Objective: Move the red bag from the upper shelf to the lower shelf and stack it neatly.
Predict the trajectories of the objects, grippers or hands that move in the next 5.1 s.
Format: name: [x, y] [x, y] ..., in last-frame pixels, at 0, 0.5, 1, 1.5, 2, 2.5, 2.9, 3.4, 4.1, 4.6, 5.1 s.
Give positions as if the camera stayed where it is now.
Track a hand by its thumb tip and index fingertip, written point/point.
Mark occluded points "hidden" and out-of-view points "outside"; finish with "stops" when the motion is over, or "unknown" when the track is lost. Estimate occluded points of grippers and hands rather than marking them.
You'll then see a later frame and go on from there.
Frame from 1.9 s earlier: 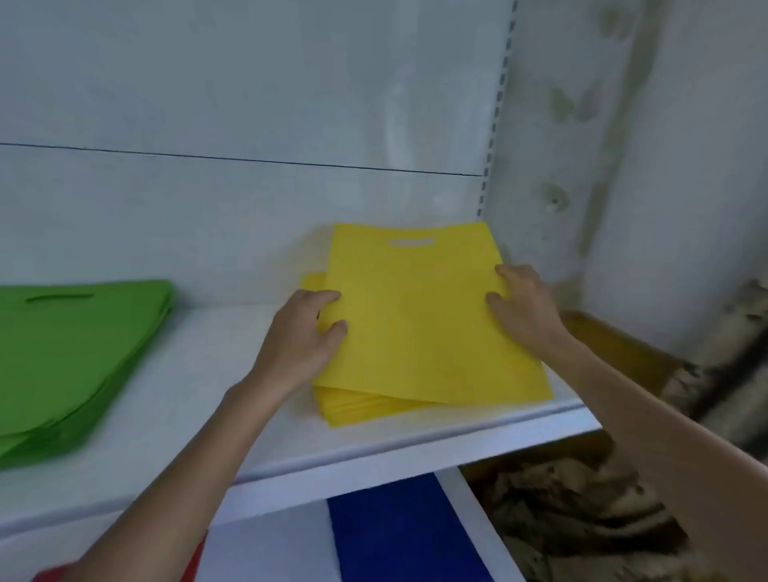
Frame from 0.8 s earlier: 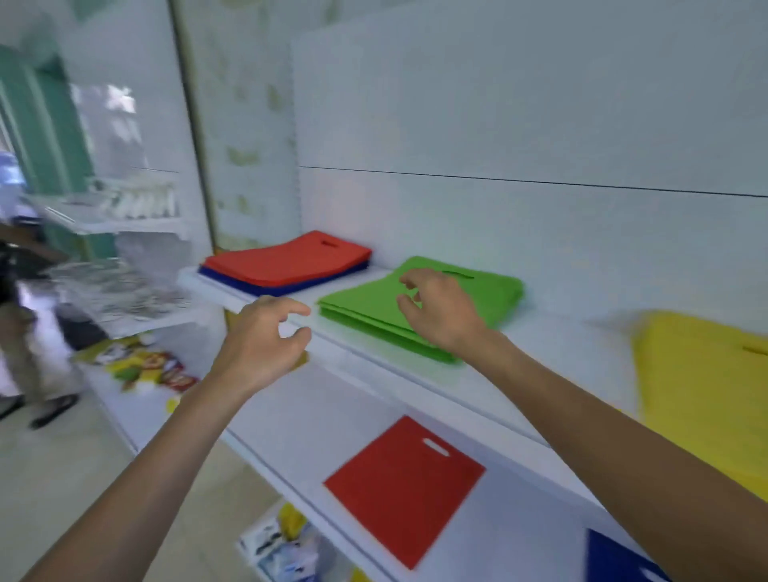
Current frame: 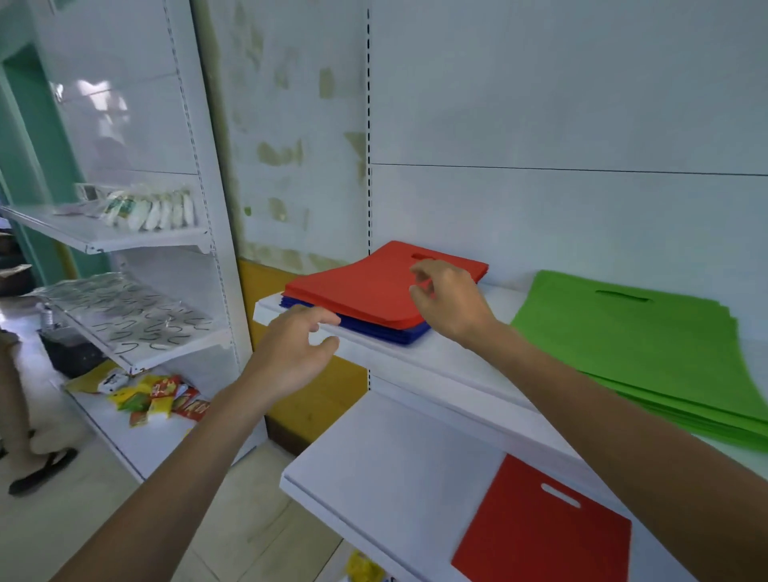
red bag: [378, 283] [378, 283] [388, 287] [383, 274] [447, 294] outside outside [541, 559] [549, 567] [547, 550] [547, 550]
left hand: [336, 330]/[343, 313] [331, 262]/[337, 255] [346, 269]/[343, 265] [335, 253]/[342, 244] [368, 259]/[385, 245] outside outside [483, 539]/[485, 509] [487, 533]/[479, 515] outside [459, 334]/[468, 317]
right hand: [415, 284]/[410, 267] [431, 246]/[434, 237] [445, 285]/[469, 294] [448, 269]/[456, 270] [578, 298]/[587, 281] outside outside outside/[629, 568] outside outside [592, 311]/[612, 285]

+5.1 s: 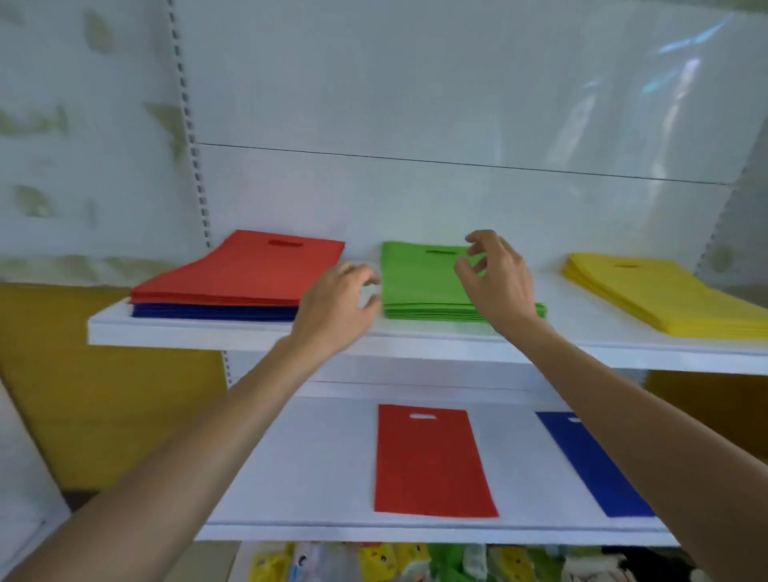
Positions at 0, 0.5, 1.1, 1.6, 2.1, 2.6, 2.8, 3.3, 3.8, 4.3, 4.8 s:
red bag: [246, 269] [246, 269] [264, 270] [361, 264] [688, 467] [546, 530] [467, 484] [428, 460] [419, 456] stops
left hand: [377, 291]/[378, 277] [169, 258]/[172, 256] [191, 255]/[184, 257] [267, 244]/[279, 236] [565, 415]/[579, 403] [465, 505]/[473, 497] [408, 484]/[408, 471] [388, 473]/[386, 453] [405, 499]/[405, 478] [435, 403]/[441, 382] [211, 259]/[221, 244]
right hand: [460, 255]/[466, 237] [312, 255]/[331, 267] [326, 253]/[329, 252] [438, 239]/[437, 226] outside [617, 511]/[612, 503] [526, 478]/[520, 456] [470, 463]/[471, 446] [505, 487]/[497, 450] [519, 361]/[520, 332] [324, 256]/[335, 241]

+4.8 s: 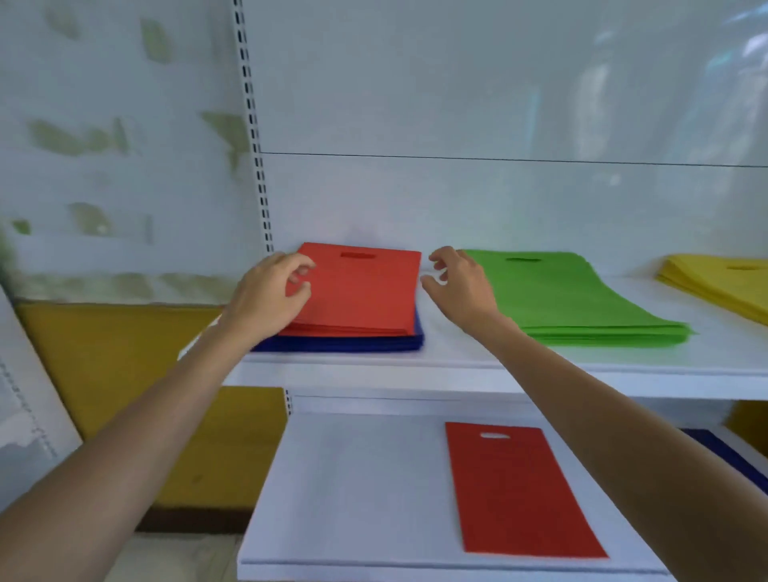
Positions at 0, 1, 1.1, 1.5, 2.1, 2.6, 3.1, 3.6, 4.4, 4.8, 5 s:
red bag: [350, 289] [339, 278] [339, 272] [387, 260] outside outside [516, 497] [507, 492] [504, 482] stops
left hand: [304, 284]/[313, 267] [265, 276]/[261, 277] [264, 272]/[258, 268] [289, 259]/[301, 247] [683, 484]/[686, 464] [590, 571]/[594, 570] [481, 519]/[472, 493] [478, 507]/[464, 481] [594, 484]/[591, 462] [536, 356]/[543, 340] [402, 299]/[412, 284]
right hand: [424, 275]/[432, 257] [403, 281]/[415, 277] [405, 273]/[414, 270] [465, 247]/[469, 224] outside outside [575, 496]/[569, 468] [563, 490]/[561, 475] [767, 452]/[751, 421] [686, 314]/[679, 291] [536, 278]/[534, 262]

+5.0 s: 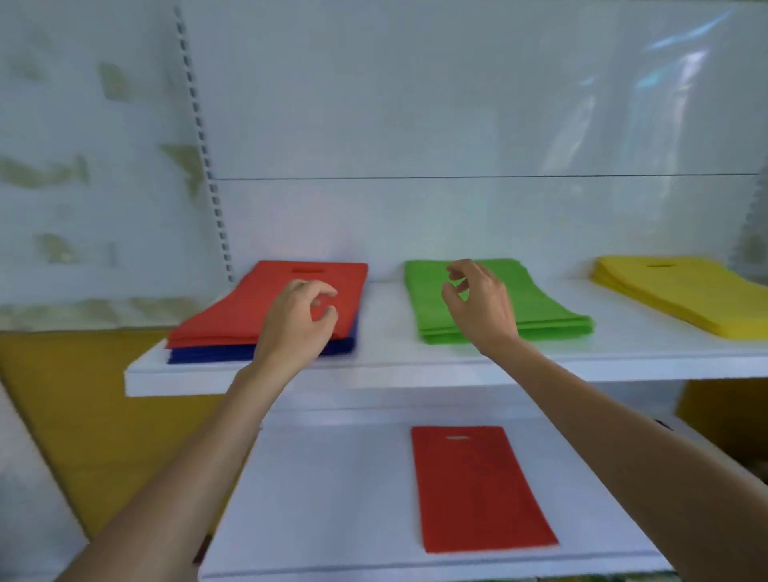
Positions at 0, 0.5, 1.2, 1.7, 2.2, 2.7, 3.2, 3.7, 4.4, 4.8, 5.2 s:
red bag: [270, 302] [296, 309] [295, 288] [495, 335] [689, 548] [523, 538] [474, 491] [460, 481] stops
red bag: hidden hidden hidden [298, 295] [298, 295] [298, 295] [298, 295] [298, 295] [298, 295] [298, 295] [306, 315]
left hand: [327, 307]/[337, 293] [212, 307]/[209, 305] [207, 290]/[218, 279] [380, 327]/[396, 311] [564, 545]/[578, 533] [457, 549]/[462, 536] [430, 509]/[420, 490] [446, 514]/[438, 492] [395, 383]/[399, 358] [223, 303]/[222, 288] [225, 305]/[218, 308]
right hand: [447, 282]/[448, 269] [345, 288]/[365, 290] [360, 269]/[363, 256] [593, 316]/[584, 294] outside [592, 518]/[582, 503] [519, 478]/[520, 466] [546, 491]/[539, 469] [519, 323]/[519, 301] [376, 283]/[379, 275] [351, 293]/[367, 302]

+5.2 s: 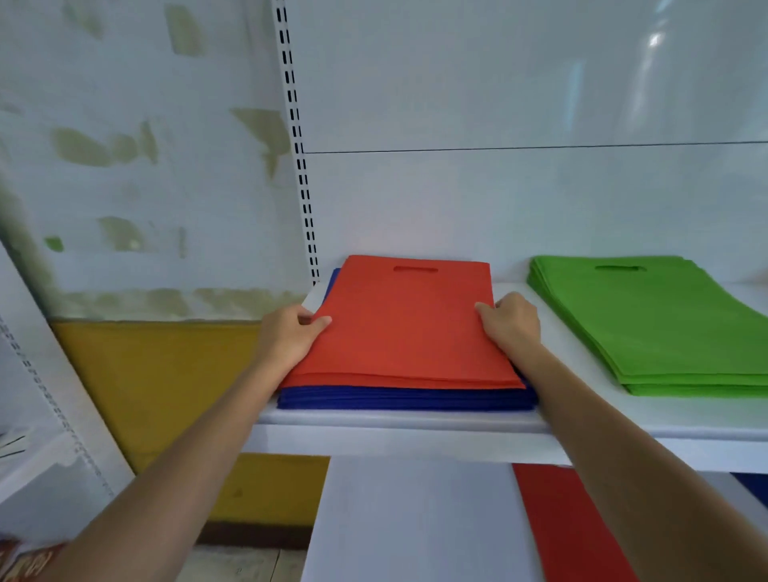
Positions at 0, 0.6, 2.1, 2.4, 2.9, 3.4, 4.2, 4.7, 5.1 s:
red bag: [408, 322] [406, 294] outside [628, 551] [603, 538] stops
red bag: hidden hidden [388, 286] [388, 286] [388, 286] [388, 286] [388, 286] [404, 317] [405, 318]
left hand: [327, 316]/[315, 318] [318, 303]/[312, 303] outside [569, 561]/[559, 541] [558, 555]/[541, 524] outside/[618, 579] [550, 363]/[563, 345] [337, 318]/[329, 301] [318, 309]/[312, 298]
right hand: [479, 301]/[495, 312] [493, 278]/[501, 275] outside [702, 544]/[684, 518] [662, 533]/[652, 511] outside/[766, 542] [691, 311]/[689, 285] [475, 299]/[492, 296] [482, 296]/[489, 295]

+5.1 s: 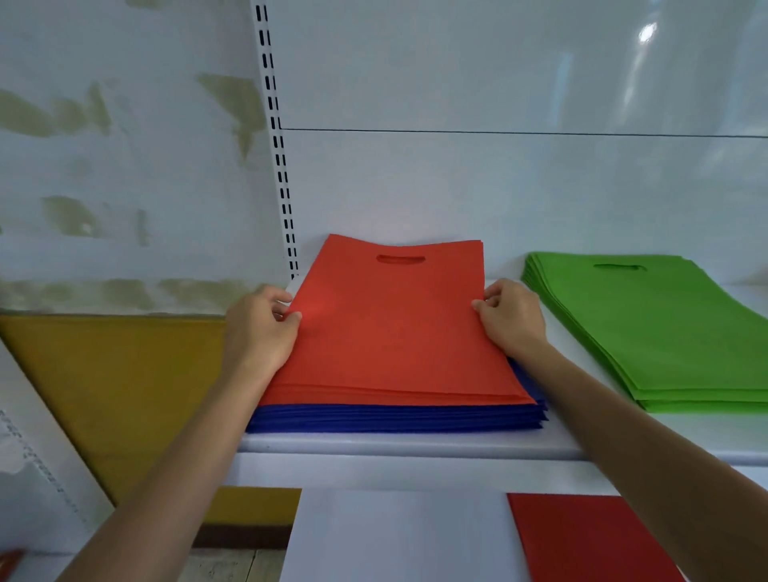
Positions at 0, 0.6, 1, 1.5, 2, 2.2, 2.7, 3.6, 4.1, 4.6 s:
red bag: [391, 317] [475, 283] outside outside [635, 577] [585, 541] [575, 537] [572, 523] stops
red bag: hidden hidden [397, 296] [397, 296] [397, 296] [397, 296] [397, 296] [397, 296] [397, 296] [396, 319]
left hand: [295, 309]/[287, 295] [361, 282]/[372, 275] [762, 494]/[744, 441] outside outside/[576, 560] [548, 564]/[535, 530] [551, 564]/[527, 531] outside/[686, 535] [292, 312]/[297, 302] [307, 315]/[296, 301]
right hand: [477, 296]/[484, 294] [638, 244]/[640, 221] outside outside outside/[734, 553] [669, 541]/[657, 510] [655, 546]/[646, 519] outside [512, 289]/[515, 280] [477, 293]/[488, 291]

